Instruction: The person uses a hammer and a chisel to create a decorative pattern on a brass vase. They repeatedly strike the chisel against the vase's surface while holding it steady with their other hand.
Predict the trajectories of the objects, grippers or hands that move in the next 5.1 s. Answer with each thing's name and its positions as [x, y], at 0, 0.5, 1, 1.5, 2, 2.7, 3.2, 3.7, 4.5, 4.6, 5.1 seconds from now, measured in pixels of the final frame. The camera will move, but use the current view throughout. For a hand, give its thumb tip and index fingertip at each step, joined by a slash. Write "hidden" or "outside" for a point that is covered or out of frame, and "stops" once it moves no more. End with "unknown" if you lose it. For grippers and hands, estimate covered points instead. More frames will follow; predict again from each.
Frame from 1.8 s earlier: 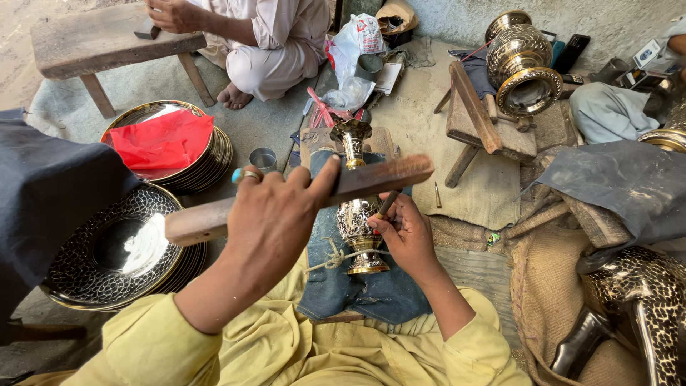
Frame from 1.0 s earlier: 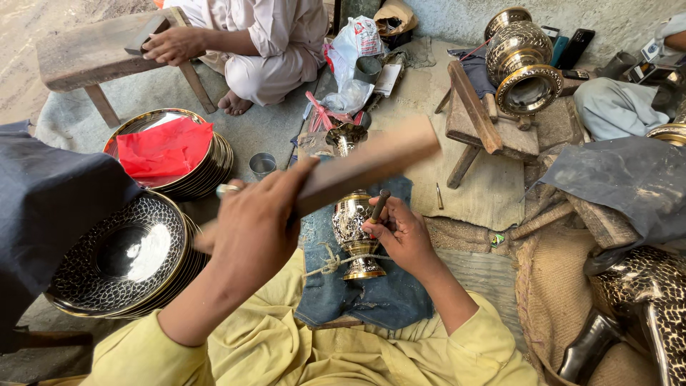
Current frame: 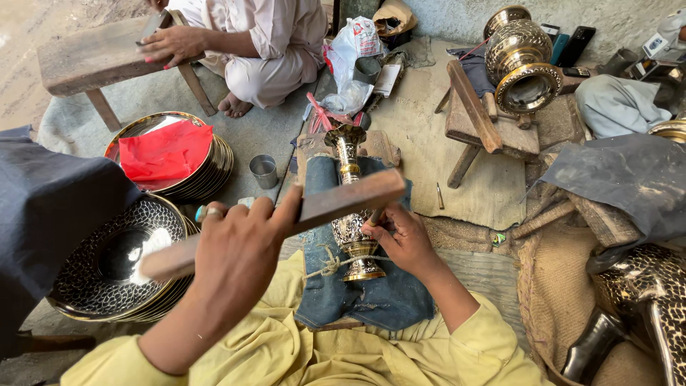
wooden bar mallet: [277, 224] [318, 211] [342, 172] [364, 166] [346, 180] [385, 141] [360, 150] [346, 154] [334, 160] [347, 144] [343, 149]
small metal chisel: [374, 218] [407, 204] [403, 213] [404, 212] [402, 214] [400, 200] stops
left hand: [270, 226]/[295, 180] [323, 262]/[318, 224] [328, 176]/[356, 147] [356, 170]/[369, 150] [344, 183]/[362, 157] [363, 148]/[381, 131] [357, 147]/[367, 134] [346, 151]/[361, 134] [341, 154]/[352, 140] stops
right hand: [368, 229]/[370, 210] [387, 218]/[401, 194] [383, 226]/[398, 204] [382, 227]/[396, 203] [383, 228]/[396, 205] [378, 215]/[395, 190] [378, 215]/[393, 191] stops

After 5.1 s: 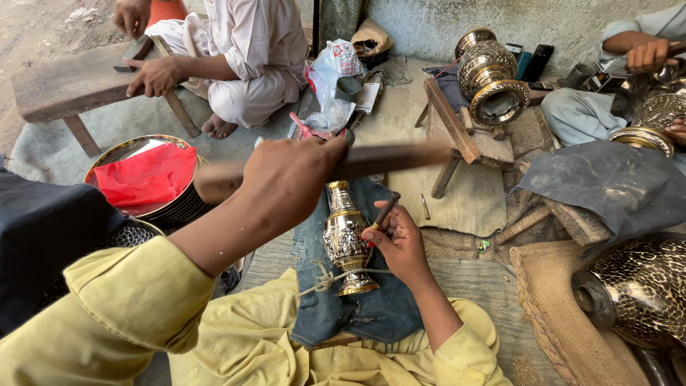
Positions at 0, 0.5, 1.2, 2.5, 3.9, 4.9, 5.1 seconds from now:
wooden bar mallet: [324, 167] [315, 178] [341, 161] [323, 157] [297, 212] [311, 155] [310, 169]
small metal chisel: [383, 216] [384, 215] [385, 216] [368, 204] [359, 204] stops
left hand: [319, 172]/[329, 160] [320, 172]/[332, 155] [318, 177]/[332, 158] [295, 170]/[317, 140] [295, 264]/[289, 233] [289, 196]/[297, 139] [285, 197]/[298, 149]
right hand: [366, 233]/[375, 206] [367, 233]/[376, 205] [369, 235]/[377, 208] [357, 224]/[359, 193] [355, 227]/[348, 198] [354, 227]/[350, 204] [353, 226]/[349, 204]

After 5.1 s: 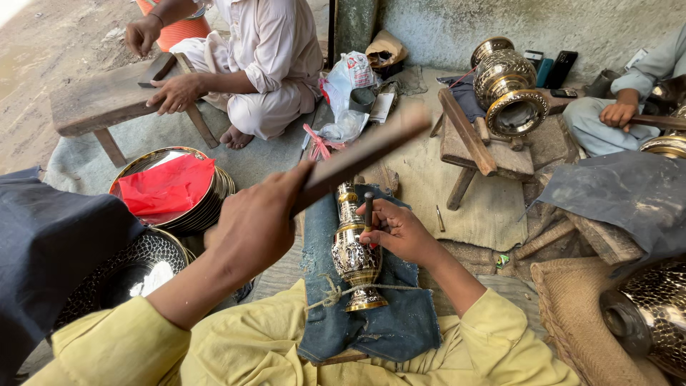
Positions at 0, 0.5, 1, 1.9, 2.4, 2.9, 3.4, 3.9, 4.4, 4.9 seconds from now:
wooden bar mallet: [316, 182] [318, 170] [311, 204] [316, 218] [333, 152] [328, 156] [316, 179] [305, 183] [318, 157] [342, 143]
small metal chisel: [369, 216] [368, 214] [368, 216] [384, 199] [382, 197] [378, 198] [377, 198] [373, 203] [376, 192] [377, 194]
left hand: [291, 209]/[305, 162] [291, 214]/[300, 164] [284, 223]/[299, 181] [323, 269]/[316, 234] [313, 166]/[333, 141] [307, 173]/[322, 153] [309, 179]/[323, 169] [296, 185]/[311, 175] [309, 161]/[324, 152] [327, 155]/[337, 141]
right hand: [361, 238]/[358, 215] [361, 238]/[357, 214] [362, 238]/[357, 214] [368, 221]/[376, 193] [367, 218]/[375, 188] [364, 220]/[370, 192] [365, 222]/[369, 193] [362, 224]/[366, 195] [363, 214]/[372, 186] [362, 214]/[371, 188]

